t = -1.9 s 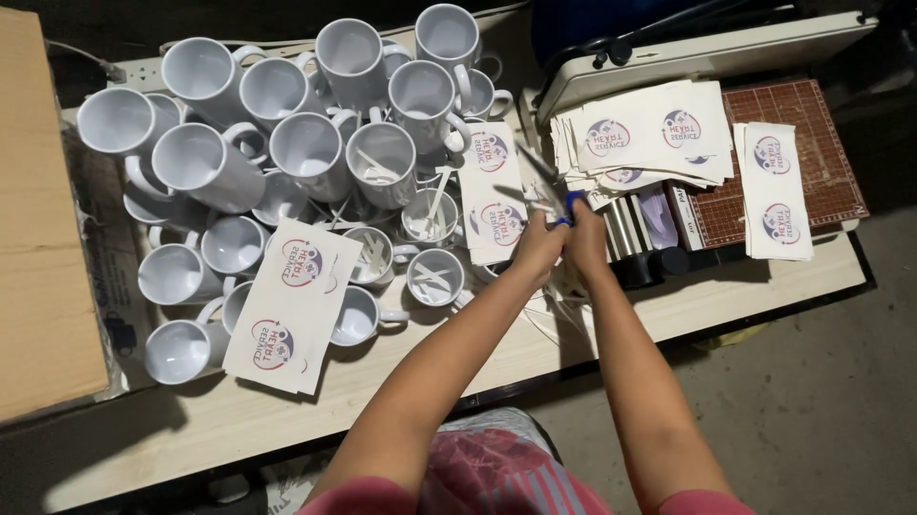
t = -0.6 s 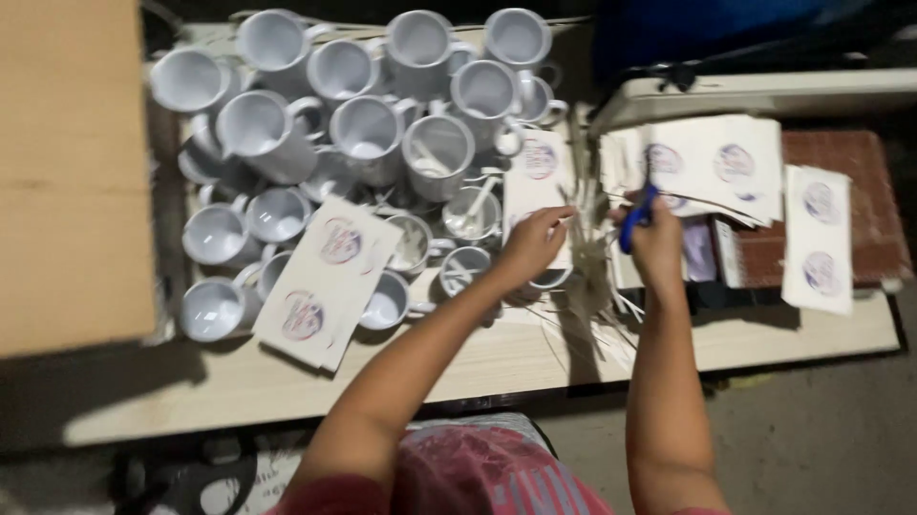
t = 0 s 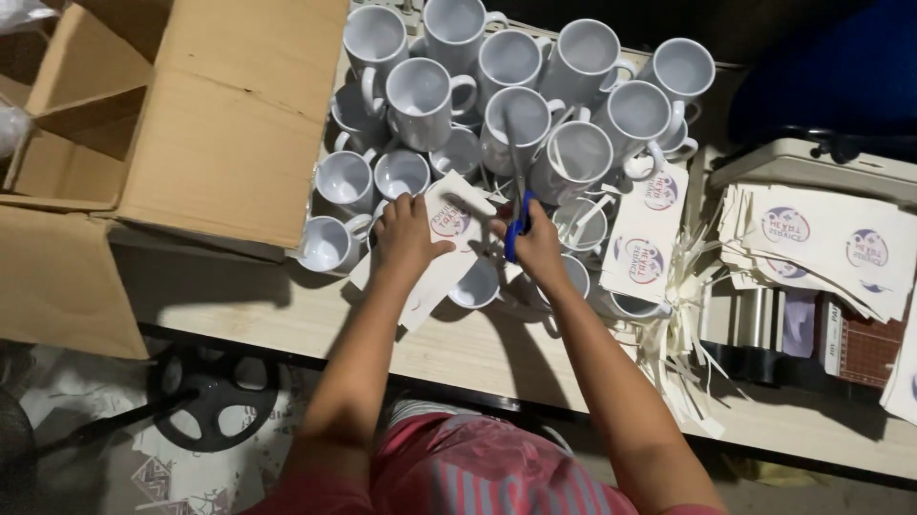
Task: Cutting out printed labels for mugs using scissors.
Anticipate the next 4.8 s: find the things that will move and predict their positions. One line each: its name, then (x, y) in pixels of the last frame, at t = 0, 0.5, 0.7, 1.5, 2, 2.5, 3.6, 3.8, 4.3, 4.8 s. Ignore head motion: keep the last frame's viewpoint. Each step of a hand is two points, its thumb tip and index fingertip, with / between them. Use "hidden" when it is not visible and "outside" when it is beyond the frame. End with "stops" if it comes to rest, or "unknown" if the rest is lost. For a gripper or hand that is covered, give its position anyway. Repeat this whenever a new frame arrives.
blue-handled scissors: (519, 189) (554, 194) (542, 204) (525, 200) (524, 200) (524, 195) (608, 149) (608, 148) (702, 157) (676, 184)
printed label sheet with two logos: (430, 246) (430, 238) (436, 237) (447, 247) (451, 247) (453, 248) (499, 208) (503, 205) (563, 171) (544, 185)
left hand: (451, 247)/(420, 197) (492, 250)/(488, 219) (484, 235)/(480, 206) (477, 244)/(449, 185) (477, 261)/(456, 195) (470, 246)/(468, 202) (513, 233)/(535, 206) (512, 230)/(532, 204) (559, 278)/(557, 253) (539, 211)/(539, 220)
right hand: (491, 224)/(504, 211) (522, 216)/(526, 196) (512, 229)/(517, 213) (517, 232)/(530, 219) (508, 231)/(521, 219) (498, 224)/(514, 217) (570, 185)/(585, 181) (575, 191)/(591, 180) (641, 190)/(663, 177) (627, 206)/(644, 210)

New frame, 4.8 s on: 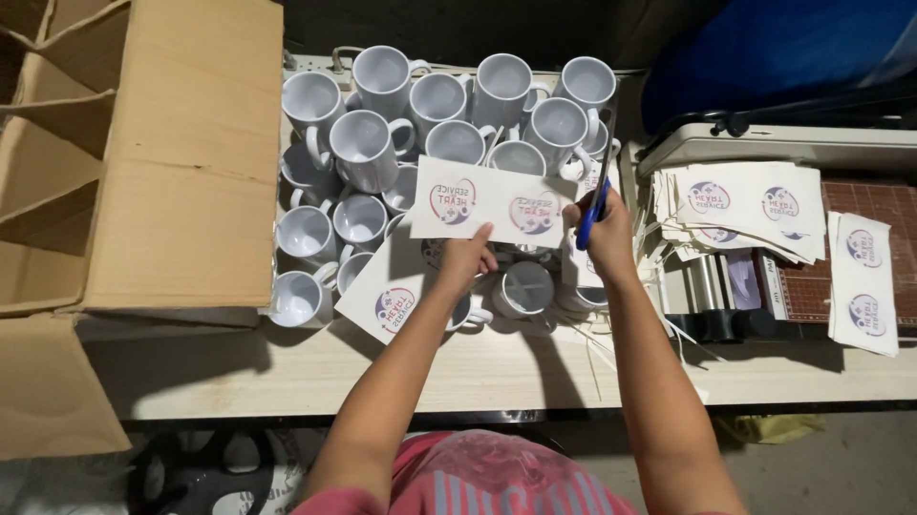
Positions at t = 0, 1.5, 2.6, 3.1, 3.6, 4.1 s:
blue-handled scissors: (602, 180) (544, 247) (549, 221) (517, 276) (515, 268) (521, 255)
printed label sheet with two logos: (493, 203) (462, 191) (496, 206) (457, 132) (471, 123) (490, 144)
left hand: (490, 226)/(493, 235) (459, 207)/(460, 247) (471, 224)/(469, 234) (426, 158)/(427, 170) (438, 150)/(438, 159) (452, 165)/(453, 169)
right hand: (565, 207)/(581, 208) (542, 280)/(523, 278) (508, 256)/(511, 250) (530, 326)/(503, 311) (521, 305)/(506, 307) (505, 287)/(509, 300)

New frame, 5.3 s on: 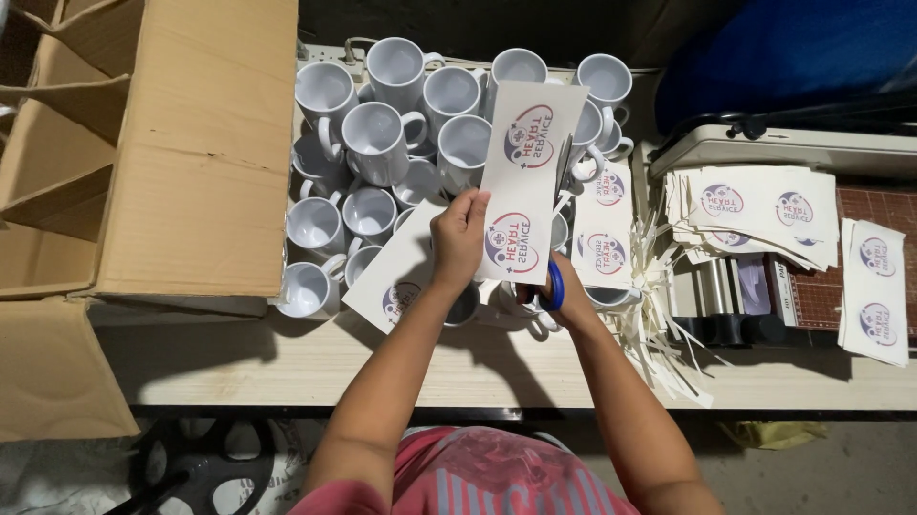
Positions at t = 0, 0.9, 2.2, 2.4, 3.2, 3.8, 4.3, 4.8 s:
blue-handled scissors: (555, 240) (558, 229) (589, 180) (557, 226) (536, 225) (541, 223) (529, 237) (549, 204)
printed label sheet with two logos: (526, 183) (522, 208) (471, 143) (448, 133) (453, 142) (469, 160) (446, 162) (495, 149)
left hand: (487, 196)/(488, 195) (491, 217)/(491, 217) (494, 159)/(497, 171) (476, 144)/(480, 143) (479, 151)/(484, 156) (489, 173)/(490, 200) (468, 195)/(469, 206) (475, 177)/(473, 182)
right hand: (526, 259)/(518, 268) (530, 243)/(522, 238) (562, 188)/(567, 187) (555, 271)/(530, 246) (522, 257)/(524, 267) (525, 247)/(524, 260) (532, 260)/(520, 275) (510, 240)/(518, 237)

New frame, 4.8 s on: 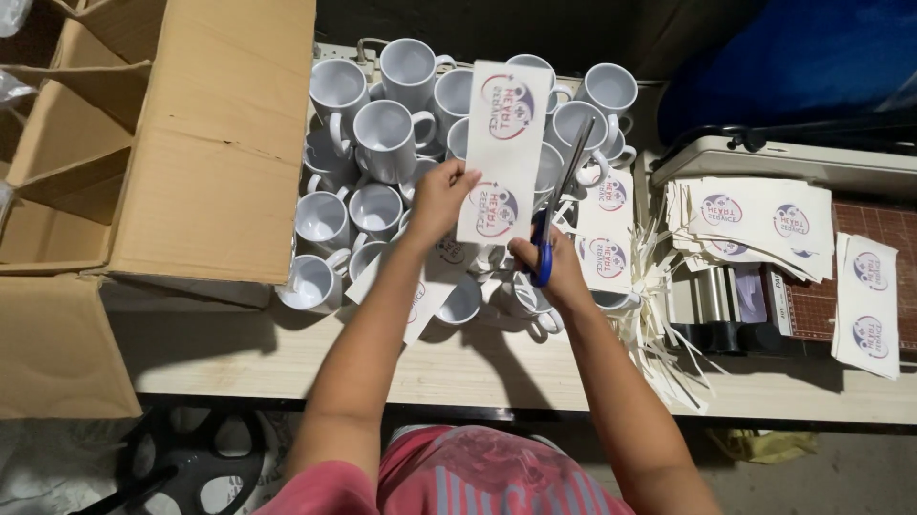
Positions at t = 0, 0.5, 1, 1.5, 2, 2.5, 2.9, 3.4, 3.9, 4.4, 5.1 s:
blue-handled scissors: (553, 207) (524, 262) (523, 253) (523, 250) (530, 235) (543, 235) (547, 242) (550, 246) (553, 244) (541, 245) (621, 207)
printed label sheet with two logos: (503, 152) (486, 96) (495, 105) (493, 105) (509, 121) (521, 142) (524, 154) (528, 172) (526, 195) (506, 214) (509, 208)
left hand: (482, 179)/(479, 184) (453, 126)/(455, 136) (461, 129)/(461, 138) (461, 132)/(462, 138) (474, 145)/(474, 144) (487, 163)/(487, 155) (491, 174)/(491, 165) (499, 192)/(498, 183) (498, 210)/(498, 201) (475, 214)/(482, 216) (404, 199)/(455, 205)
right hand: (514, 241)/(521, 239) (532, 305)/(504, 289) (532, 290)/(510, 290) (514, 281)/(514, 294) (511, 259)/(513, 275) (518, 250)/(518, 266) (521, 257)/(523, 273) (527, 249)/(523, 259) (529, 243)/(517, 244) (528, 238)/(518, 260) (573, 225)/(580, 224)

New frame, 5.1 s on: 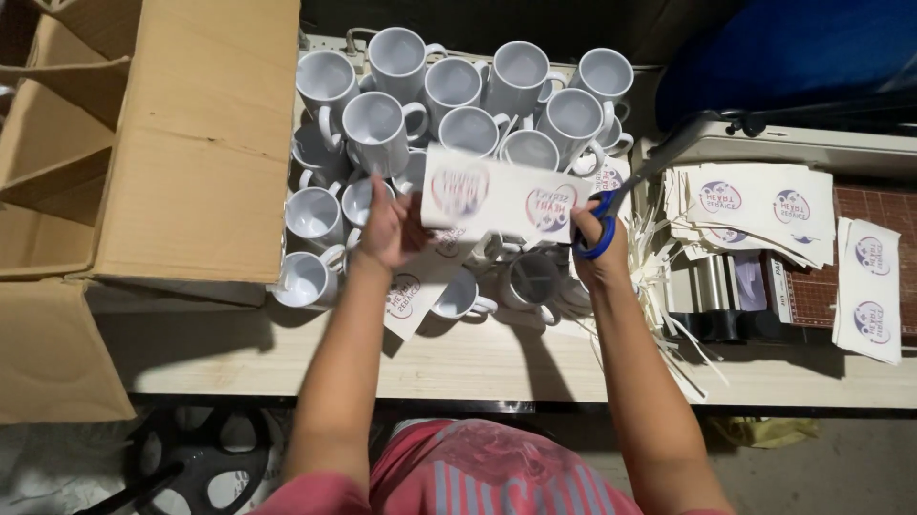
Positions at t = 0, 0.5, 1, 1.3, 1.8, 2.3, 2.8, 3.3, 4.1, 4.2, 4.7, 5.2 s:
blue-handled scissors: (619, 195) (597, 205) (557, 241) (585, 239) (680, 220) (700, 209) (718, 213) (704, 199) (622, 203) (610, 207) (595, 210) (490, 217)
printed label sheet with two logos: (506, 197) (489, 184) (486, 129) (520, 149) (630, 206) (652, 213) (664, 214) (646, 203) (612, 213) stops
left hand: (397, 189)/(450, 195) (488, 202)/(492, 197) (469, 147)/(476, 141) (501, 161)/(505, 160) (613, 218)/(608, 208) (583, 210)/(593, 205) (596, 192)/(601, 187) (590, 188)/(596, 173) (555, 226)/(555, 228) (556, 226)/(556, 228) (528, 216)/(524, 203) (443, 248)/(412, 209)
right hand: (571, 213)/(578, 212) (550, 224)/(554, 227) (543, 271)/(529, 267) (567, 270)/(551, 266) (651, 221)/(660, 221) (667, 221)/(678, 223) (682, 224)/(694, 224) (665, 211)/(676, 209) (604, 221)/(621, 225) (602, 228)/(617, 224) (575, 225)/(589, 217) (489, 237)/(502, 230)

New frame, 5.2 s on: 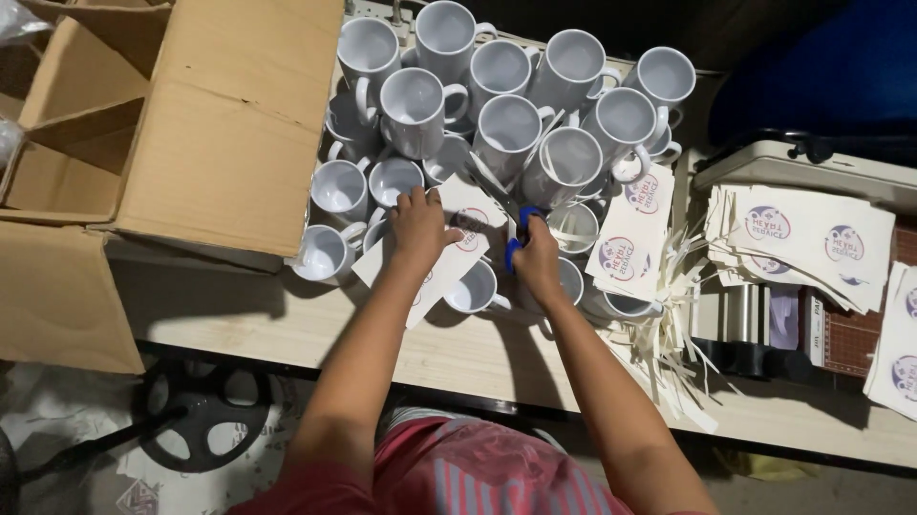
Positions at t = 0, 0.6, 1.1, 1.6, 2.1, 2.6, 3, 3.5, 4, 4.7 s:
blue-handled scissors: (512, 210) (541, 182) (669, 162) (584, 252) (568, 228) (565, 232) (582, 223) (596, 216) (605, 210) (619, 197)
printed label sheet with two logos: (433, 249) (462, 233) (532, 114) (545, 50) (562, 53) (562, 59) (586, 75) (597, 99) (598, 117) (599, 145)
left hand: (460, 236)/(432, 192) (465, 200)/(479, 188) (547, 200)/(528, 211) (496, 85)/(498, 84) (510, 80)/(514, 89) (510, 90)/(515, 96) (528, 106)/(530, 121) (541, 129)/(544, 137) (545, 141)/(550, 146) (551, 160)/(550, 169)
right hand: (509, 231)/(523, 225) (527, 217)/(534, 197) (600, 176)/(605, 160) (556, 278)/(557, 260) (567, 269)/(543, 268) (550, 260)/(548, 277) (555, 249)/(552, 270) (561, 237)/(560, 259) (571, 222)/(565, 236) (584, 209)/(571, 206)

